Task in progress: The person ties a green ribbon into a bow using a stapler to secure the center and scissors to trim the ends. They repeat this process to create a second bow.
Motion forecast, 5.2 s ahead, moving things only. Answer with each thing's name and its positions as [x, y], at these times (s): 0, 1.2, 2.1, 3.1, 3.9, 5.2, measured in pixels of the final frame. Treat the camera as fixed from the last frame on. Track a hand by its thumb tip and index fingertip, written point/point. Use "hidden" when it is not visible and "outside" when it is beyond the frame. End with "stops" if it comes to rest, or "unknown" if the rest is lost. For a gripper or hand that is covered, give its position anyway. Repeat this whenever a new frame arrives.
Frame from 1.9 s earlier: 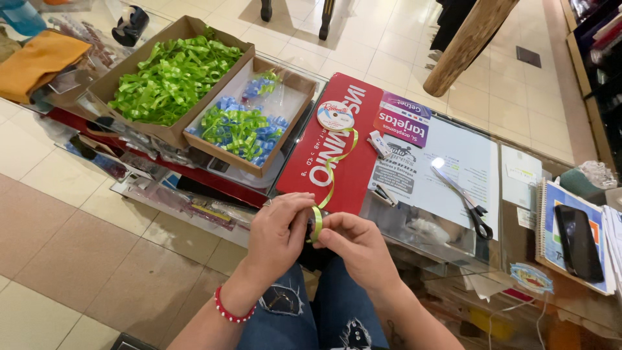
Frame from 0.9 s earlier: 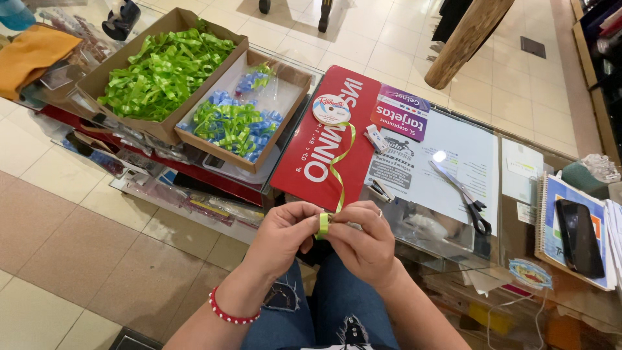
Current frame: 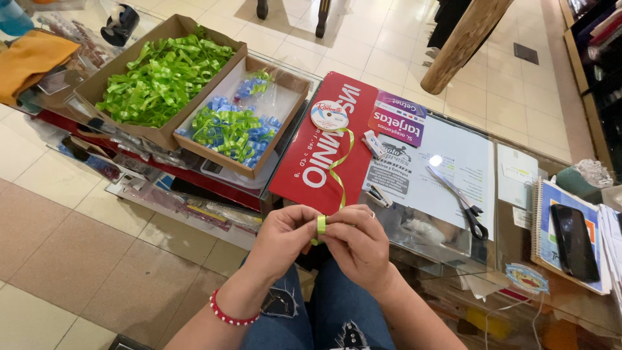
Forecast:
left hand: [323, 223]/[327, 222] [322, 219]/[328, 219] [320, 220]/[321, 211] [324, 217]/[330, 208] [324, 213]/[324, 213] [320, 213]/[323, 215]
right hand: [320, 232]/[325, 230] [329, 217]/[331, 218] [327, 216]/[330, 221] [334, 211]/[334, 215] [320, 211]/[324, 216] [328, 212]/[328, 212]

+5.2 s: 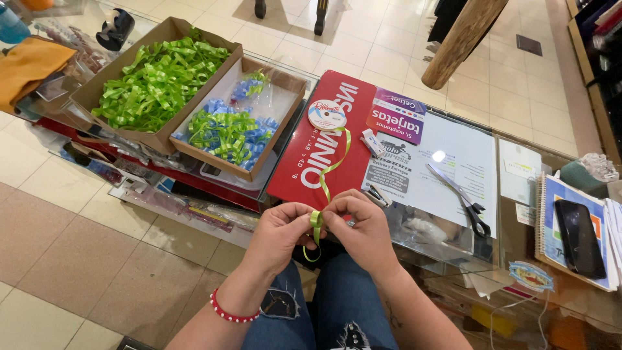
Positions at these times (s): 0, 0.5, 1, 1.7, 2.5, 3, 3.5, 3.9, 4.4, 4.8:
green ribbon: [316, 220] [315, 220] [300, 208] [305, 214] [310, 219] [310, 216] [315, 220] [316, 219] [315, 212] [318, 213]
left hand: [317, 216]/[320, 217] [313, 219]/[317, 213] [303, 202]/[301, 200] [308, 211]/[308, 206] [315, 216]/[313, 215] [314, 212]/[313, 211] [315, 218]/[316, 213] [316, 216]/[316, 211] stops
right hand: [325, 215]/[325, 215] [323, 214]/[324, 219] [309, 232]/[314, 231] [316, 205]/[315, 211] [328, 197]/[324, 199] [324, 202]/[324, 205] [321, 205]/[318, 207] [322, 204]/[318, 205] [320, 215]/[321, 209] [318, 213]/[322, 208]

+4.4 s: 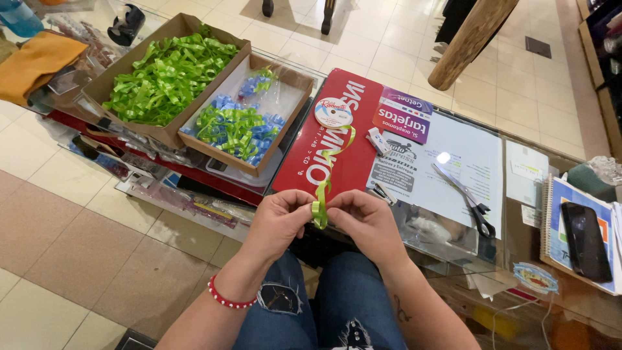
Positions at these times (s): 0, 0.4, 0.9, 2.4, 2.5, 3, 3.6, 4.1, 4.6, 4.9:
right hand: [325, 211]/[326, 205] [323, 209]/[327, 205] [327, 201]/[330, 202] [326, 205]/[328, 201] [332, 200]/[331, 199] [326, 203]/[328, 204] [326, 202]/[327, 204] [329, 191]/[328, 190] [325, 204]/[327, 193] [321, 208]/[321, 194]

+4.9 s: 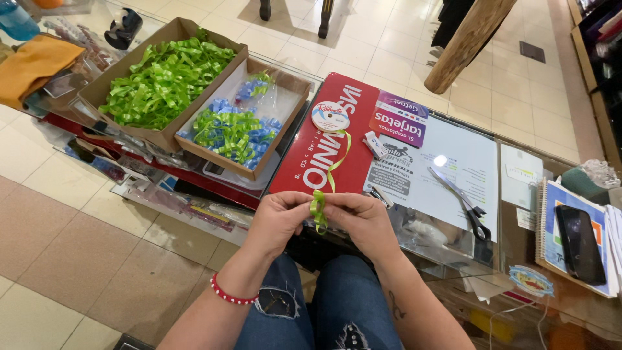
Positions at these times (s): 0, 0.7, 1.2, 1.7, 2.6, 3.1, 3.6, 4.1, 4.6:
right hand: [318, 212]/[318, 197] [320, 207]/[323, 205] [321, 203]/[324, 206] [330, 201]/[326, 204] [317, 219]/[326, 212] [319, 211]/[313, 198] [320, 203]/[321, 203] [326, 205]/[321, 207] [329, 206]/[323, 208]

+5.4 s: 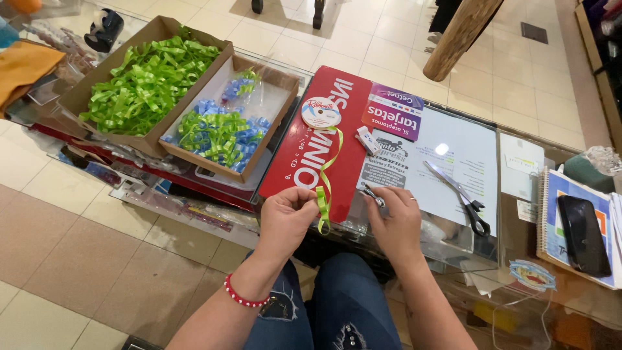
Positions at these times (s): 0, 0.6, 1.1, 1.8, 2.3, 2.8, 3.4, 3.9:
small white stapler: [373, 195] [373, 194] [366, 203] [352, 198] [349, 198] [350, 199] [348, 200] [342, 194]
left hand: [319, 203]/[324, 199] [325, 202]/[329, 197] [325, 204]/[328, 195] [325, 207]/[329, 201] [326, 206]/[332, 201] [330, 208]/[335, 201] [334, 207]/[338, 201] [329, 199]/[330, 192]
right hand: [369, 196]/[371, 190] [368, 200]/[374, 187] [362, 209]/[359, 193] [347, 208]/[348, 186] [343, 206]/[344, 186] [344, 205]/[341, 191] [341, 204]/[340, 192] [333, 196]/[335, 182]

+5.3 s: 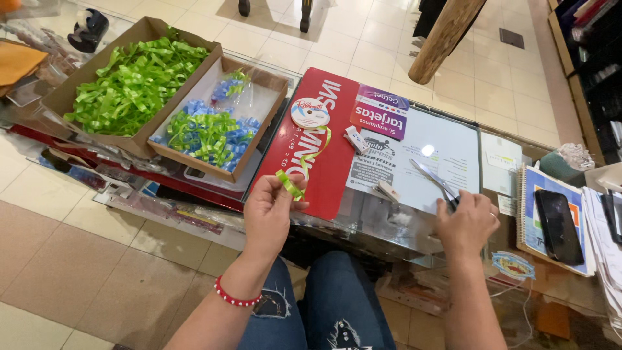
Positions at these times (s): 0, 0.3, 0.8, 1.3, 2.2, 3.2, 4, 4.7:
green ribbon: [290, 185] [269, 180] [224, 189] [188, 189] [209, 197] [208, 190] [211, 190] [229, 193]
black-handled scissors: [444, 189] [448, 192] [439, 195] [306, 242] [242, 271] [248, 256] [257, 252] [264, 245]
left hand: [291, 181]/[296, 181] [263, 177]/[270, 178] [223, 187]/[228, 184] [182, 183]/[188, 184] [209, 192]/[213, 190] [204, 188]/[211, 183] [213, 186]/[212, 189] [228, 191]/[222, 198]
right hand: [441, 202]/[459, 193] [453, 211]/[466, 207] [450, 207]/[444, 201] [335, 254]/[318, 240] [267, 288]/[253, 279] [274, 271]/[256, 259] [279, 267]/[264, 255] [280, 259]/[269, 241]

